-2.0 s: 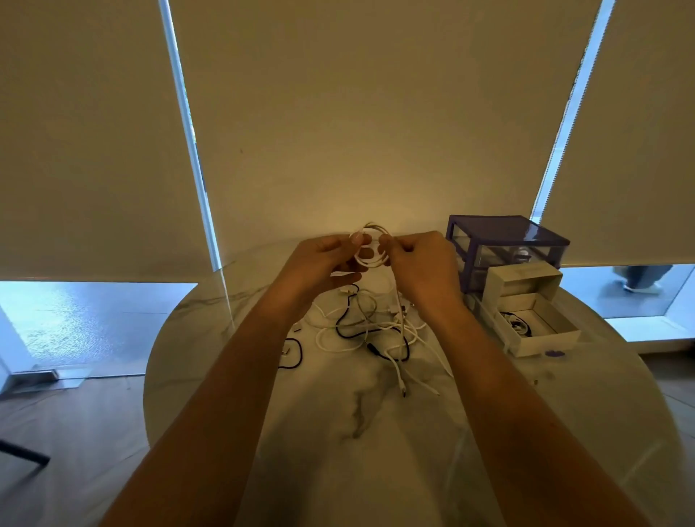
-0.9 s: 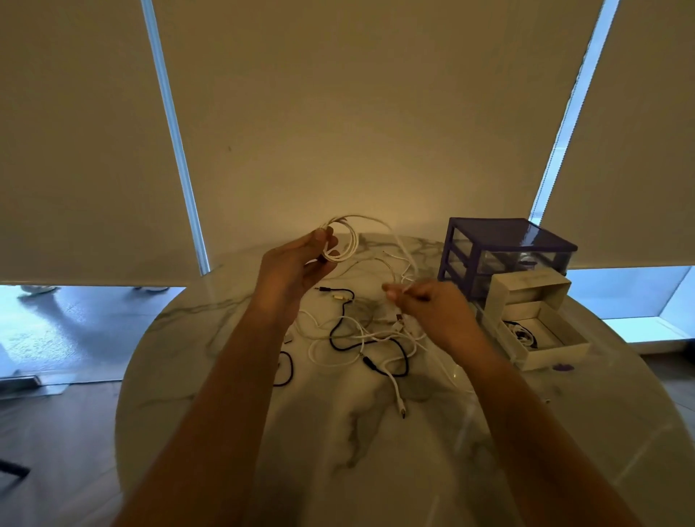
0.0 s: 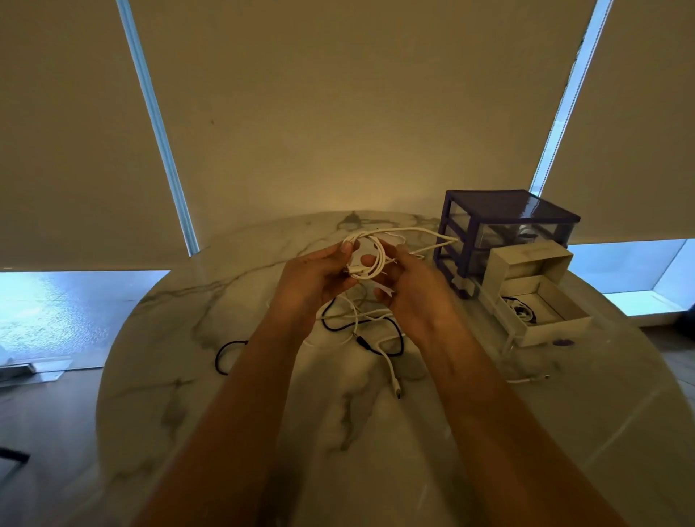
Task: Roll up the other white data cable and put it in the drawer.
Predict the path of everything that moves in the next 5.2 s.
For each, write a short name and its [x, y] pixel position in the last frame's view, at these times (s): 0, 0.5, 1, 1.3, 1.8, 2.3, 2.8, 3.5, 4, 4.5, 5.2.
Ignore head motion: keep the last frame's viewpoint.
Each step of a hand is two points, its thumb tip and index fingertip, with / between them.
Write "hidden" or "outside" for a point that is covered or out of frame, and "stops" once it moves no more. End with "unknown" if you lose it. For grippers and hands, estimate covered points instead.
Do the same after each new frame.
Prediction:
white data cable: [367, 255] [373, 257] [319, 235] [295, 222] [348, 236] [353, 238] [358, 243] [326, 255] [347, 262] [372, 272] [369, 265]
left hand: [352, 243]/[359, 241] [358, 254]/[365, 250] [297, 233]/[305, 227] [275, 222]/[282, 216] [331, 236]/[339, 227] [336, 238]/[343, 230] [349, 246]/[355, 252] [318, 237]/[324, 241] [338, 245]/[346, 249] [364, 253]/[363, 250] [356, 254]/[358, 253]
right hand: [394, 249]/[371, 242] [355, 276]/[364, 267] [378, 322]/[380, 316] [426, 313]/[435, 314] [355, 255]/[359, 249] [367, 259]/[358, 257] [381, 244]/[375, 240] [390, 264]/[380, 262] [416, 236]/[406, 257] [407, 247]/[382, 256] [355, 298]/[361, 267]

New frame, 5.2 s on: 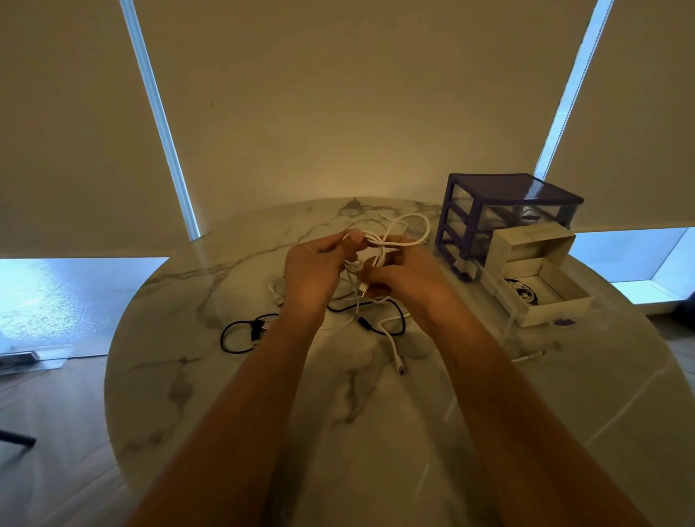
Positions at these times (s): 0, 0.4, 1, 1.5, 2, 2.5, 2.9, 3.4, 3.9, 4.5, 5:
white data cable: [372, 244] [335, 234] [338, 228] [351, 238] [350, 237] [353, 236] [358, 256] [352, 248] [366, 253] [365, 249] [370, 249]
left hand: [360, 232]/[361, 232] [321, 217]/[326, 219] [324, 219]/[330, 216] [344, 223]/[356, 229] [340, 224]/[353, 233] [347, 214]/[352, 244] [356, 225]/[362, 245] [345, 224]/[355, 239] [353, 231]/[364, 243] [348, 227]/[359, 236] [352, 229]/[361, 235]
right hand: [358, 277]/[364, 247] [387, 299]/[384, 279] [393, 294]/[385, 291] [369, 242]/[371, 257] [395, 233]/[393, 243] [394, 226]/[395, 231] [388, 228]/[401, 234] [410, 241]/[406, 240] [414, 227]/[399, 222] [392, 244]/[368, 241] [359, 271]/[363, 254]

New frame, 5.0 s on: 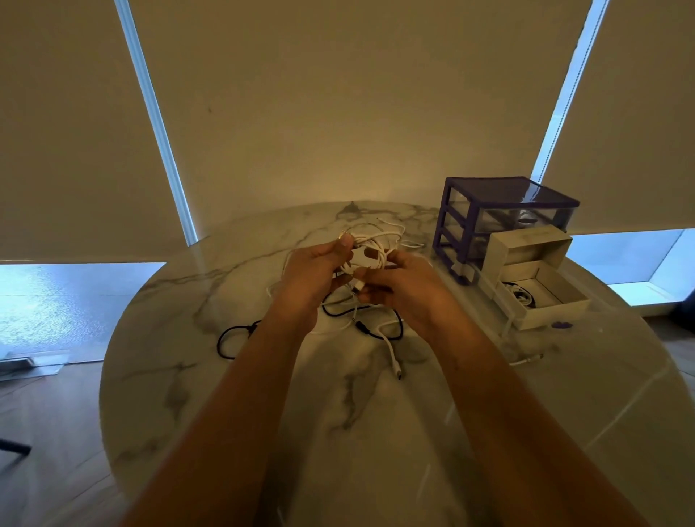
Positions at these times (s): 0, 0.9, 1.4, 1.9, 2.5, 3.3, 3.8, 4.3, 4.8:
left hand: [348, 233]/[358, 239] [334, 232]/[354, 229] [338, 235]/[347, 227] [340, 236]/[349, 228] [342, 237]/[348, 228] [354, 247]/[358, 239] [354, 247]/[360, 241] [359, 253]/[369, 250] [363, 253]/[373, 248]
right hand: [356, 275]/[360, 258] [356, 285]/[349, 285] [359, 288]/[356, 287] [366, 269]/[360, 271] [361, 265]/[357, 261] [371, 257]/[366, 258] [369, 252]/[365, 256] [369, 261]/[361, 261] [375, 258]/[367, 260]

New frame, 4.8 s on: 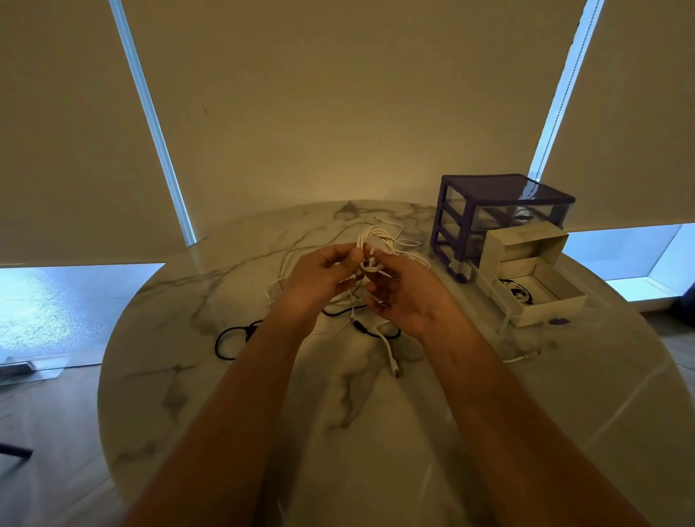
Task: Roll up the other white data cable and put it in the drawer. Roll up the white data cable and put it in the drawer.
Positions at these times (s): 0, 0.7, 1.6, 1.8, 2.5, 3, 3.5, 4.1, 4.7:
white data cable: [376, 249] [365, 264] [353, 261] [346, 257] [363, 248] [497, 273] [546, 275] [515, 291] [520, 290]
left hand: [359, 252]/[370, 247] [357, 236]/[367, 255] [341, 233]/[357, 256] [335, 230]/[349, 251] [343, 233]/[364, 247] [477, 266]/[481, 277] [523, 299]/[492, 277] [524, 301]/[494, 276] [411, 271]/[412, 274]
right hand: [372, 257]/[364, 259] [358, 263]/[355, 259] [359, 258]/[351, 262] [355, 256]/[346, 252] [374, 247]/[367, 256] [513, 258]/[513, 255] [550, 256]/[549, 253] [526, 276]/[518, 273] [470, 262]/[466, 261]

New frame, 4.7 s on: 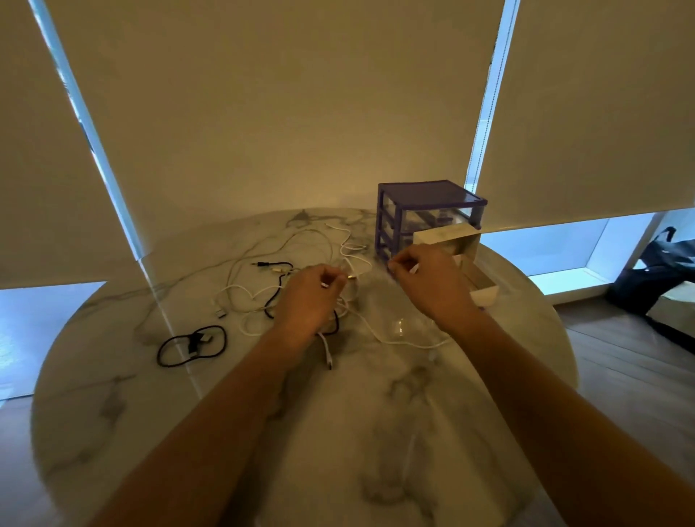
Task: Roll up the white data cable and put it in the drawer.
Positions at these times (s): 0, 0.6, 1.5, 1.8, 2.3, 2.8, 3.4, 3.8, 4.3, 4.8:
off-white data cable: [293, 239] [293, 239] [293, 239] [285, 257] [312, 227] [294, 235] [289, 245] [273, 262] [297, 259] [293, 247]
left hand: [344, 272]/[346, 275] [299, 302]/[299, 290] [285, 278]/[271, 282] [279, 272]/[278, 274] [277, 223]/[289, 237] [242, 227]/[264, 247] [255, 237]/[278, 230] [245, 236]/[268, 225] [275, 261]/[298, 270] [265, 238]/[276, 259]
right hand: [392, 261]/[392, 261] [327, 296]/[314, 288] [308, 302]/[305, 295] [326, 299]/[311, 287] [323, 260]/[330, 240] [325, 251]/[326, 252] [305, 275]/[306, 270] [275, 286]/[292, 295] [306, 243]/[301, 244] [311, 245]/[303, 224]

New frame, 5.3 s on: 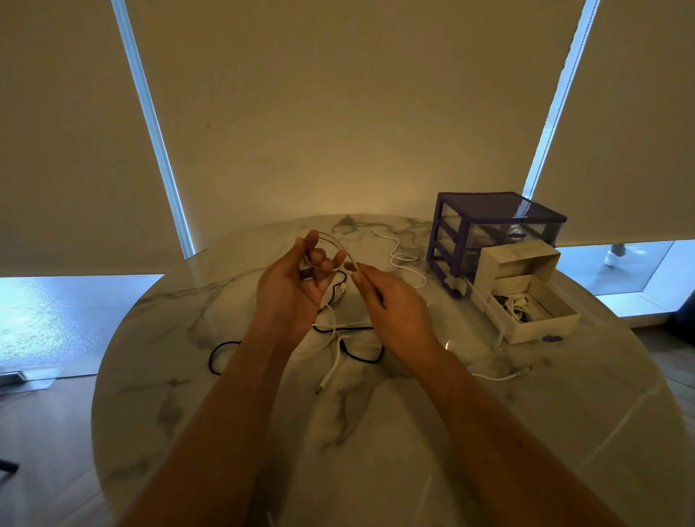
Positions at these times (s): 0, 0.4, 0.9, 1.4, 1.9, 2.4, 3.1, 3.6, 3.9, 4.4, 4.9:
off-white data cable: [329, 242] [328, 248] [314, 223] [313, 218] [324, 191] [355, 153] [341, 130] [347, 148] [343, 144] [343, 180] [309, 201]
left hand: [307, 240]/[324, 236] [298, 232]/[326, 224] [286, 200]/[305, 191] [303, 178]/[318, 175] [329, 190]/[338, 204] [297, 173]/[310, 203] [294, 206]/[312, 224] [290, 204]/[308, 222] [288, 210]/[307, 230] [298, 217]/[306, 242] [273, 185]/[278, 194]
right hand: [357, 273]/[348, 265] [346, 275]/[340, 260] [359, 273]/[349, 279] [349, 261]/[340, 262] [343, 202]/[351, 225] [375, 227]/[374, 224] [384, 228]/[390, 232] [390, 259]/[383, 253] [414, 235]/[408, 241] [391, 221]/[430, 144] [380, 236]/[375, 239]

